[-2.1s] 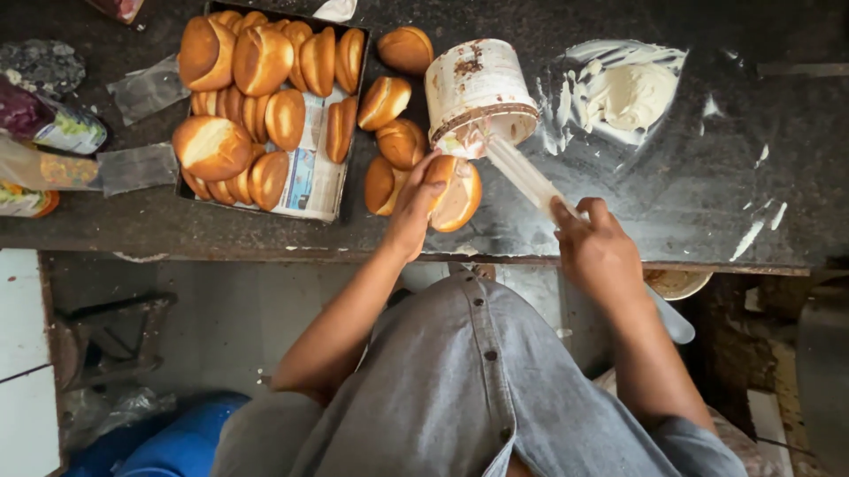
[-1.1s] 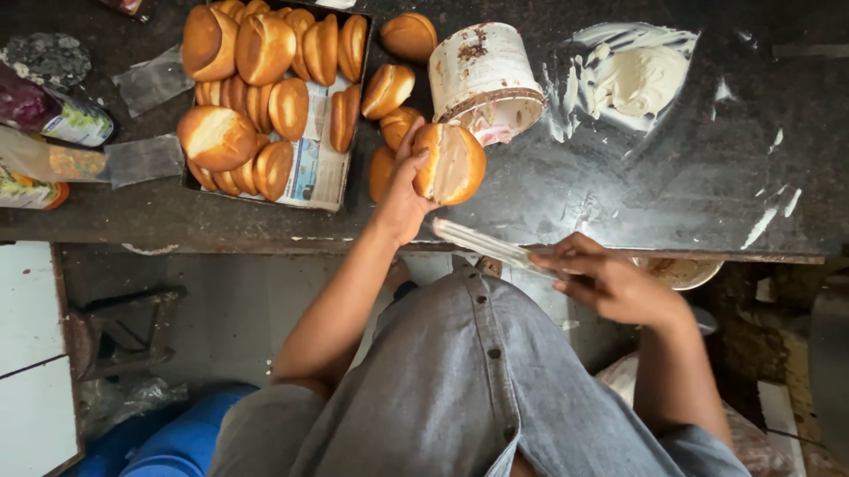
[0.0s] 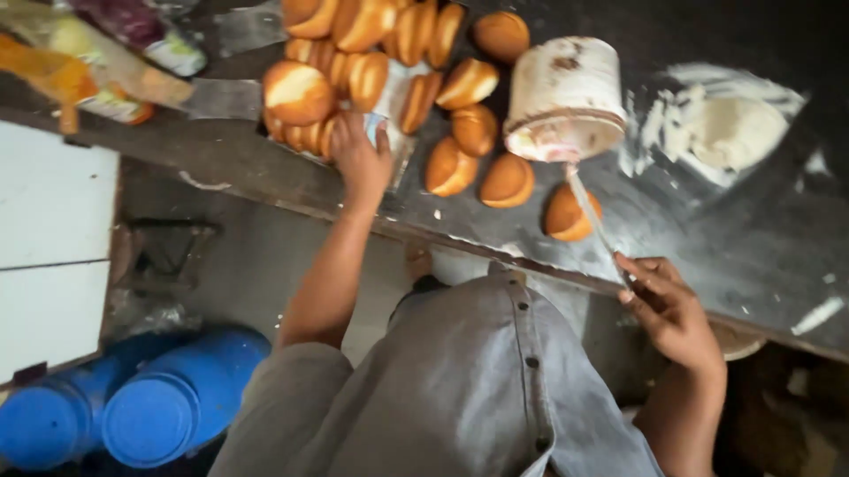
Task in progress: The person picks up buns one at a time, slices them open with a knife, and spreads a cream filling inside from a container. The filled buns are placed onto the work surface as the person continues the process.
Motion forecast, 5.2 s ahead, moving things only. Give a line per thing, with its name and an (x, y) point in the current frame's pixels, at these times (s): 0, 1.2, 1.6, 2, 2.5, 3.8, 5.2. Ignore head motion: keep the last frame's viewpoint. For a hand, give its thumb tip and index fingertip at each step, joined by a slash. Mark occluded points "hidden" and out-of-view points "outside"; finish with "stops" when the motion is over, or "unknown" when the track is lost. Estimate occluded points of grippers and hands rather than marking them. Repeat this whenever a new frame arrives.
long spreading knife with black handle: (604, 238) (588, 207) (608, 251) (595, 179) (599, 249) (609, 266) (626, 266)
golden split bun: (297, 93) (531, 224) (485, 195) (505, 179) (512, 172) (537, 179) (577, 199)
left hand: (382, 127)/(362, 109) (523, 224)/(534, 178) (494, 183)/(506, 169) (512, 157)/(525, 145) (499, 162)/(505, 143) (513, 166)/(519, 152) (546, 217)/(542, 173)
right hand: (621, 295)/(618, 260) (558, 238)/(606, 182) (602, 287)/(615, 256) (596, 197)/(596, 182) (616, 276)/(600, 256) (623, 304)/(611, 266) (641, 295)/(619, 278)

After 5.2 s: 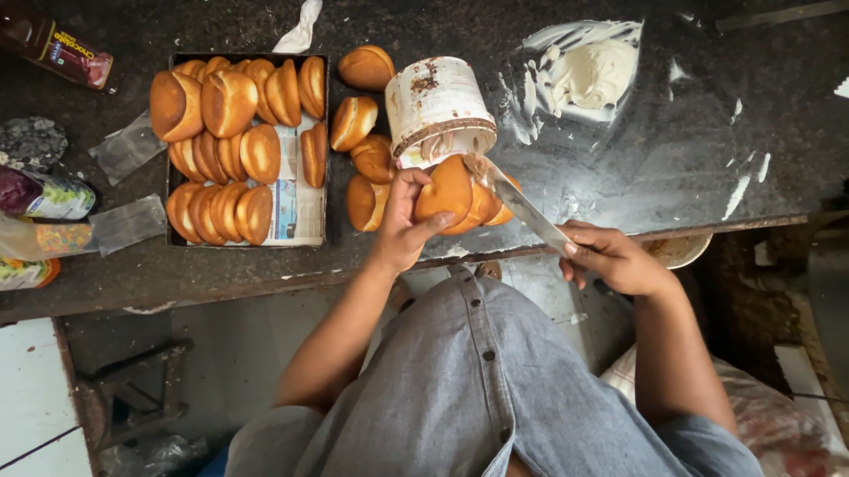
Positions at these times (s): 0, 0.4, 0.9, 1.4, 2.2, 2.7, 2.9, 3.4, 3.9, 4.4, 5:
long spreading knife with black handle: (544, 228) (542, 240) (519, 235) (536, 237) (497, 201) (546, 162) (545, 186) (515, 184) (511, 190) (505, 229) (535, 227)
golden split bun: (455, 195) (424, 173) (421, 152) (384, 24) outside stops
golden split bun: (228, 102) (228, 102) (228, 102) (228, 102) (228, 102) (481, 196) (503, 221) (423, 212) (404, 218) (447, 198) (427, 198)
left hand: (448, 217)/(428, 179) (398, 173)/(406, 154) (408, 165)/(403, 144) (364, 29)/(367, 25) (286, 141)/(259, 114) (482, 231)/(458, 163) (492, 249)/(488, 184) (410, 216)/(401, 187) (400, 225)/(377, 192) (436, 210)/(421, 169) (410, 201)/(403, 162)
right hand: (566, 248)/(543, 240) (566, 259)/(546, 262) (538, 252)/(524, 260) (555, 257)/(539, 264) (483, 242)/(480, 189) (507, 211)/(534, 151) (514, 224)/(535, 171) (531, 213)/(525, 189) (529, 195)/(508, 193) (521, 247)/(501, 233) (551, 247)/(539, 221)

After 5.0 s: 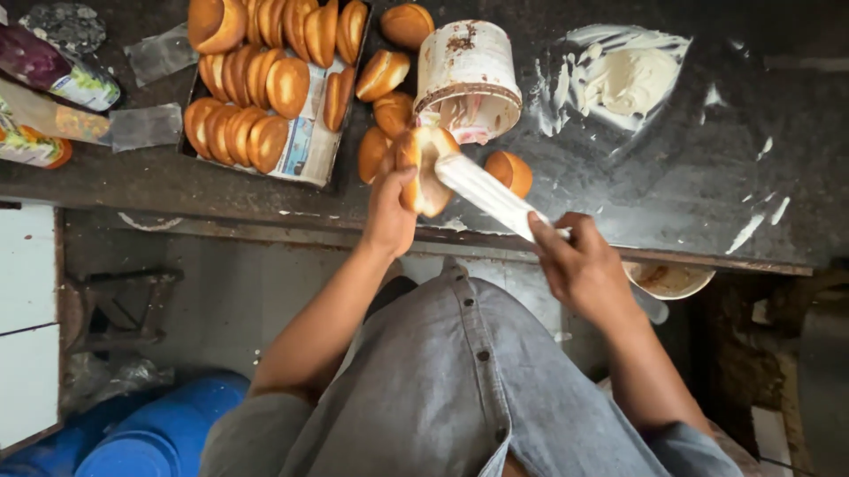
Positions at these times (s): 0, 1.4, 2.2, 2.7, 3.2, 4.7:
long spreading knife with black handle: (531, 223) (544, 215) (575, 165) (524, 170) (524, 157) (491, 145)
golden split bun: (427, 170) (424, 196) (419, 8) outside hidden hidden
golden split bun: (338, 98) (338, 98) (338, 98) (338, 98) (398, 132) (385, 140)
left hand: (411, 172)/(412, 132) (401, 190)/(422, 159) (387, 0)/(380, 2) (332, 93)/(324, 78) (377, 131)/(369, 126) (384, 155)/(370, 109)
right hand: (543, 246)/(535, 216) (554, 238)/(544, 210) (572, 205)/(584, 170) (525, 210)/(535, 172) (476, 200)/(522, 137) (501, 162)/(497, 152)

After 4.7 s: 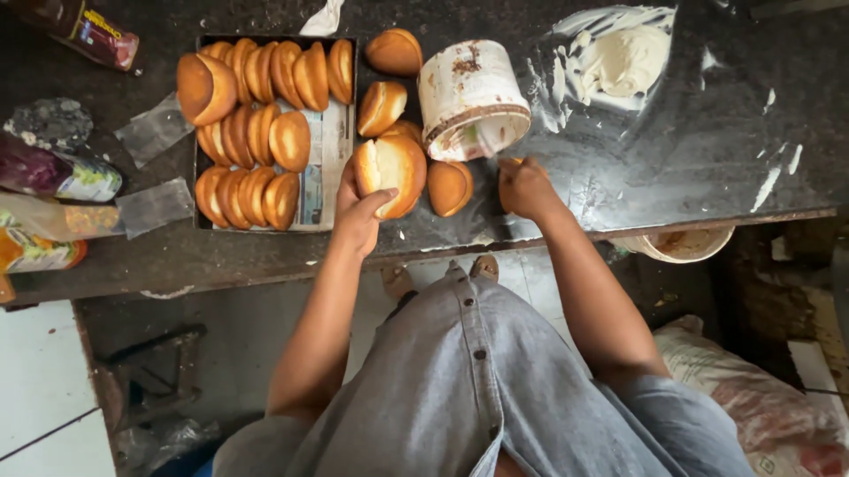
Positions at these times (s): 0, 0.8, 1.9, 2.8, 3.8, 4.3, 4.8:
long spreading knife with black handle: (494, 156) (493, 217) (567, 225) (553, 209) (563, 187) (506, 158) (564, 173)
golden split bun: (390, 175) (446, 161) (422, 166) (431, 184) outside stops
golden split bun: (291, 139) (291, 139) (291, 139) hidden (274, 122) (425, 155) (499, 209)
left hand: (392, 192)/(370, 147) (446, 177)/(427, 126) (395, 149)/(412, 126) (400, 167)/(420, 143) (310, 124)/(279, 98) (427, 185)/(425, 179) (484, 205)/(497, 168)
right hand: (506, 171)/(500, 162) (503, 258)/(501, 222) (559, 246)/(553, 216) (545, 224)/(541, 192) (570, 239)/(568, 205) (489, 187)/(488, 158) (534, 216)/(551, 154)

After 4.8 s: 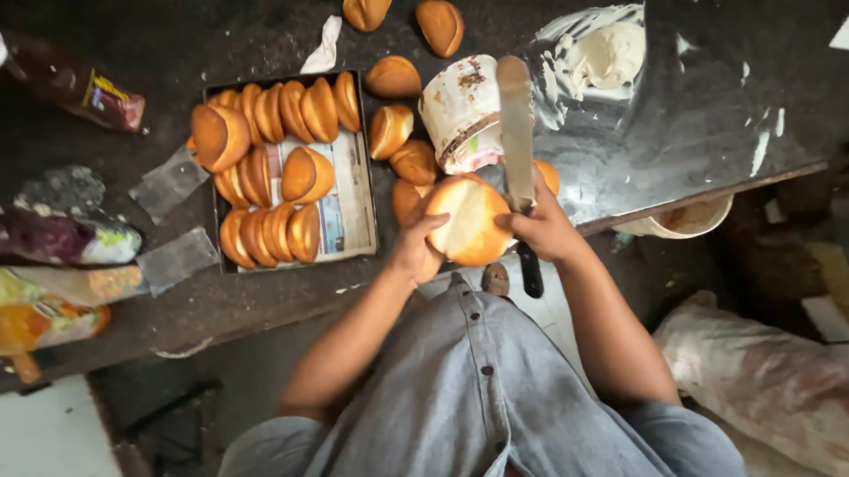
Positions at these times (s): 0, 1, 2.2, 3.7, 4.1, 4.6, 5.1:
long spreading knife with black handle: (521, 175) (454, 169) (538, 184) (508, 159) (444, 181) (394, 200) (471, 244)
golden split bun: (468, 220) (376, 172) (422, 180) (339, 44) stops
golden split bun: (306, 175) (306, 175) (306, 175) (306, 175) (213, 184) (301, 203) (353, 221)
left hand: (450, 219)/(458, 181) (373, 185)/(354, 151) (418, 175)/(404, 144) (253, 83)/(218, 81) (268, 187)/(233, 164) (344, 228)/(306, 178) (340, 226)/(361, 204)
right hand: (501, 221)/(506, 159) (478, 181)/(464, 173) (535, 207)/(523, 177) (521, 189)/(516, 159) (463, 212)/(456, 165) (379, 238)/(391, 167) (493, 275)/(478, 246)

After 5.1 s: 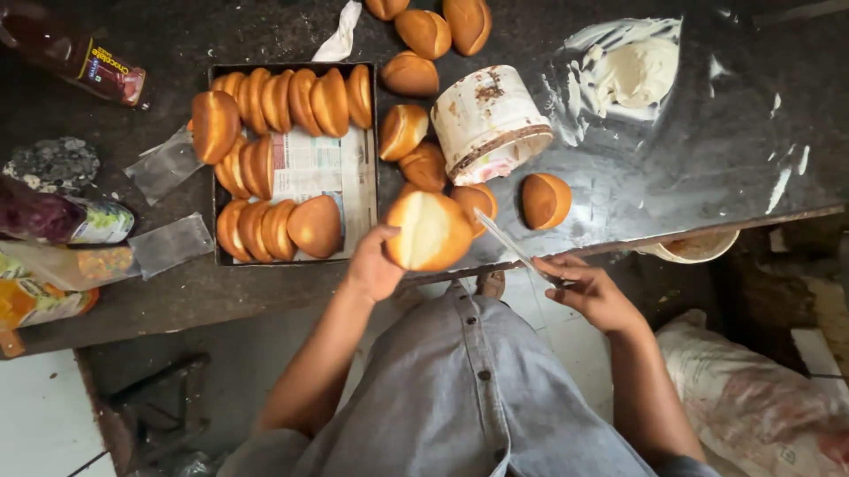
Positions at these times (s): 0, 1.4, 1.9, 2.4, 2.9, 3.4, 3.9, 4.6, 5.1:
long spreading knife with black handle: (525, 260) (547, 222) (559, 241) (584, 186) (582, 201) (487, 195) (590, 174) (618, 204) (516, 170)
golden split bun: (428, 231) (444, 208) (422, 205) (445, 181) (443, 16) (443, 16) (443, 16) hidden hidden
golden split bun: (314, 225) (314, 225) (314, 225) (314, 225) (314, 225) (295, 243) (551, 225) (519, 215) (483, 189)
left hand: (396, 229)/(415, 207) (416, 189)/(418, 158) (393, 182)/(407, 157) (399, 173)/(401, 138) (351, 161)/(310, 143) (332, 229)/(309, 208) (542, 260)/(539, 229) (463, 226)/(464, 195) (432, 195)/(421, 170)
right hand: (546, 293)/(533, 262) (543, 233)/(531, 209) (556, 261)/(537, 237) (594, 220)/(594, 189) (594, 236)/(595, 204) (510, 227)/(501, 192) (550, 225)/(563, 153) (612, 252)/(618, 209) (523, 184)/(508, 168)

